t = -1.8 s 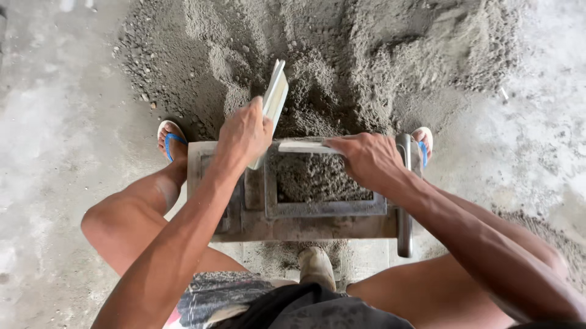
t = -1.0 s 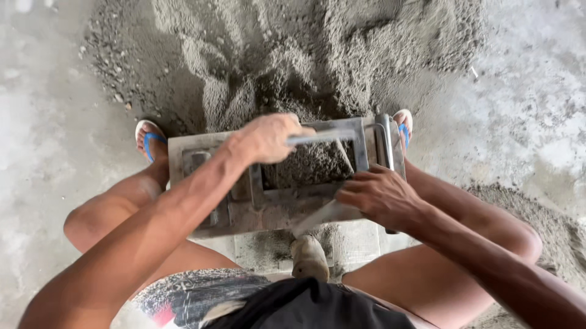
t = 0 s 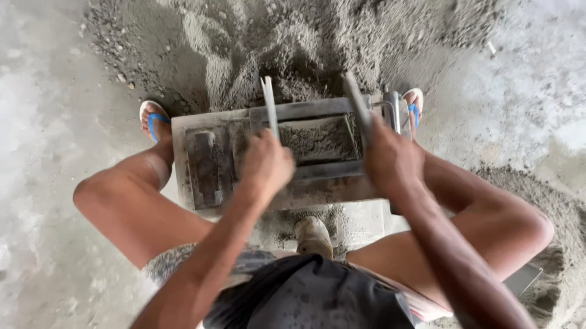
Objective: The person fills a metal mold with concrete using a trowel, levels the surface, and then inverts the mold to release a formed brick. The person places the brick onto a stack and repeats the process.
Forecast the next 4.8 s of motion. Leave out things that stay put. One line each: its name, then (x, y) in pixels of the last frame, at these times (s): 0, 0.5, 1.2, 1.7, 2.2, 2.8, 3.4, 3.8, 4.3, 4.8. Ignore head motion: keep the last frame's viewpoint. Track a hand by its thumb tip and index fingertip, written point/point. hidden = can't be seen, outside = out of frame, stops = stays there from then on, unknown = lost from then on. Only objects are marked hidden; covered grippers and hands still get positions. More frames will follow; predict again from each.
metal scraper plate: (270, 111) (298, 100) (300, 47) (291, 76) stops
metal scraper plate: (359, 108) (345, 138) (330, 52) (336, 71) stops
wooden press block with handle: hidden hidden hidden hidden hidden (167, 278) (112, 264) (234, 142) (336, 134) (325, 143)
steel pipe: (395, 123) (395, 123) (395, 123) (395, 123) (395, 123) (395, 123) (395, 123) (395, 123) (405, 148) (476, 121)
left hand: (287, 160)/(270, 145) (261, 145)/(275, 126) (286, 63)/(286, 58) (230, 89)/(233, 104) (235, 142)/(234, 154) (152, 252)/(133, 247) (121, 260)/(107, 249) (274, 150)/(249, 125) (369, 157)/(353, 126) (358, 162)/(344, 132)
right hand: (381, 155)/(374, 126) (389, 160)/(379, 162) (344, 72)/(346, 60) (402, 77)/(398, 80) (394, 128)/(393, 123) (93, 206)/(101, 206) (57, 219)/(88, 228) (399, 128)/(399, 118) (396, 140)/(410, 137) (474, 78)/(457, 75)

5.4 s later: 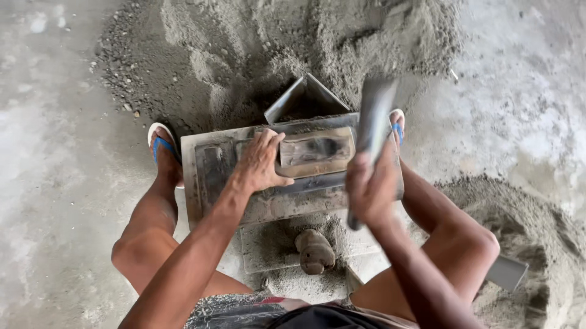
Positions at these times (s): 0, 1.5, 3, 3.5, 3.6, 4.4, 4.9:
wooden press block with handle: (309, 153) (311, 157) (300, 142) (108, 266) (144, 272) hidden hidden
steel pipe: (369, 151) (351, 153) (372, 162) stops
left hand: (289, 191)/(282, 143) (297, 190)/(286, 145) (302, 154)/(295, 134) (130, 275)/(103, 260) (161, 284)/(139, 271) (323, 154)/(319, 126) (357, 145)/(364, 131)
right hand: (359, 163)/(364, 150) (354, 161)/(345, 170) (330, 158)/(312, 134) (119, 265)/(95, 254) (151, 271)/(131, 263) (345, 164)/(351, 146) (411, 137)/(409, 125)

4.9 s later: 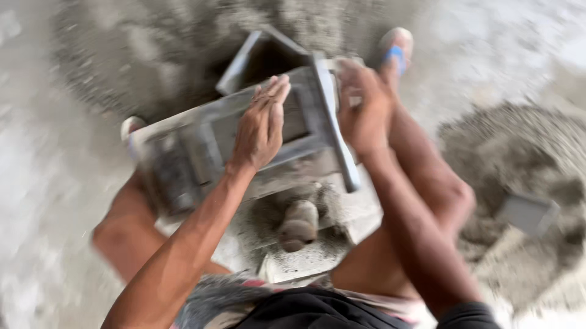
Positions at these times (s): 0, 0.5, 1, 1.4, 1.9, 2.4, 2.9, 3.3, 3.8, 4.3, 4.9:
flat gray rectangular trowel: (528, 215) (517, 203) (419, 205) (476, 213) (577, 154) (259, 150) (259, 87) (238, 135) (294, 87) (307, 120) (223, 149)
left hand: (278, 111)/(291, 89) (576, 193)/(552, 182) (574, 187)/(546, 183) (574, 169)/(548, 165) (491, 107)/(479, 91) (210, 143)/(207, 120) (107, 160)/(106, 131) (189, 140)/(185, 116) (198, 131)/(196, 105) (192, 132)/(189, 106) (173, 149)/(169, 123)
right hand: (347, 86)/(343, 69) (504, 226)/(512, 224) (416, 203)/(409, 205) (471, 217)/(468, 218) (545, 168)/(561, 177) (271, 169)/(276, 163) (294, 89)/(308, 83) (243, 145)/(265, 104) (304, 107)/(313, 82) (318, 133)/(338, 121) (231, 166)/(258, 160)

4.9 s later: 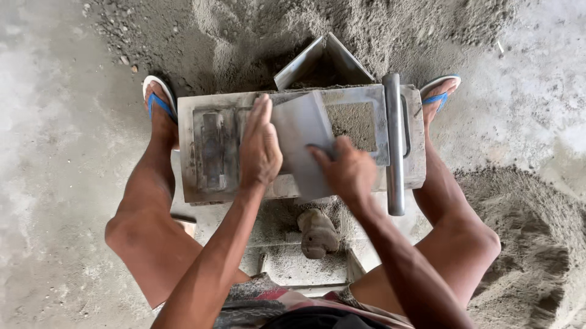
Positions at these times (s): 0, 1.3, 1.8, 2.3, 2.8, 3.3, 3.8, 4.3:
flat gray rectangular trowel: (305, 144) (324, 116) (353, 137) (568, 171) (543, 265) (516, 268) stops
dark metal press plate: (216, 151) (216, 151) (216, 151) (216, 151) (216, 151) (216, 151) (217, 140) (308, 126)
left hand: (270, 131)/(271, 105) (224, 138)/(228, 107) (267, 131)/(273, 105) (556, 159)/(578, 155) (561, 225)/(560, 209) (392, 118)/(400, 108) (231, 133)/(207, 142) (331, 143)/(315, 114)
right hand: (308, 163)/(334, 164) (326, 129)/(341, 129) (357, 147)/(386, 127) (566, 201)/outside (545, 277)/(563, 265) (388, 142)/(387, 131) (311, 134)/(308, 122) (423, 155)/(417, 156)

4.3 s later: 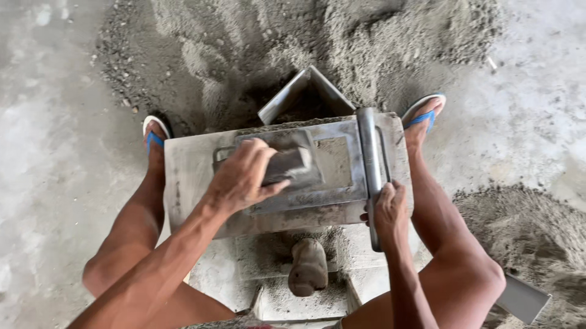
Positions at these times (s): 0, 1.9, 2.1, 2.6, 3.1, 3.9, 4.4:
steel pipe: (372, 178) (304, 192) (311, 166) (306, 205) (317, 205) (326, 207) (388, 175)
dark metal press plate: (279, 164) (295, 152) (287, 166) (291, 167) (293, 168) (291, 166) (297, 171)
left hand: (288, 188)/(273, 159) (283, 206)/(265, 153) (280, 211)/(263, 158) (280, 211)/(262, 160) (282, 210)/(262, 157) (280, 201)/(260, 154) (220, 146)/(222, 161)
right hand: (391, 189)/(390, 189) (288, 189)/(292, 216) (295, 188)/(306, 186) (292, 193)/(295, 215) (306, 190)/(308, 206) (324, 193)/(312, 214) (395, 189)/(405, 182)

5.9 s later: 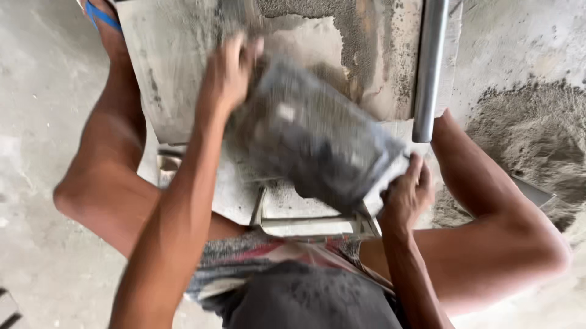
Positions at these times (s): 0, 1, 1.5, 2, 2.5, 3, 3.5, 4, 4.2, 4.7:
metal brick mold with handles: (316, 137) (314, 156) (305, 158) (305, 158) (305, 158) (305, 158) (305, 158) (305, 158) (305, 158) hidden
dark metal press plate: (307, 151) (324, 206) (333, 198) (317, 183) (158, 83) (181, 78) (173, 69) (173, 69) hidden hidden
molded concrete brick: hidden (328, 196) (328, 196) (328, 196) (328, 196) (328, 196) (331, 193) (273, 89) hidden hidden
left hand: (258, 58)/(244, 74) (248, 151)/(245, 155) (353, 250)/(342, 209) (329, 221)/(318, 185) (152, 68)/(115, 71) (193, 83)/(142, 83) (255, 167)/(283, 174) (123, 55)/(180, 60) unknown
right hand: (421, 161)/(410, 159) (388, 157)/(382, 153) (401, 249)/(407, 212) (370, 229)/(372, 190) (219, 145)/(190, 126) (314, 118)/(297, 92) (395, 168)/(387, 170) (384, 4)/(350, 39) unknown

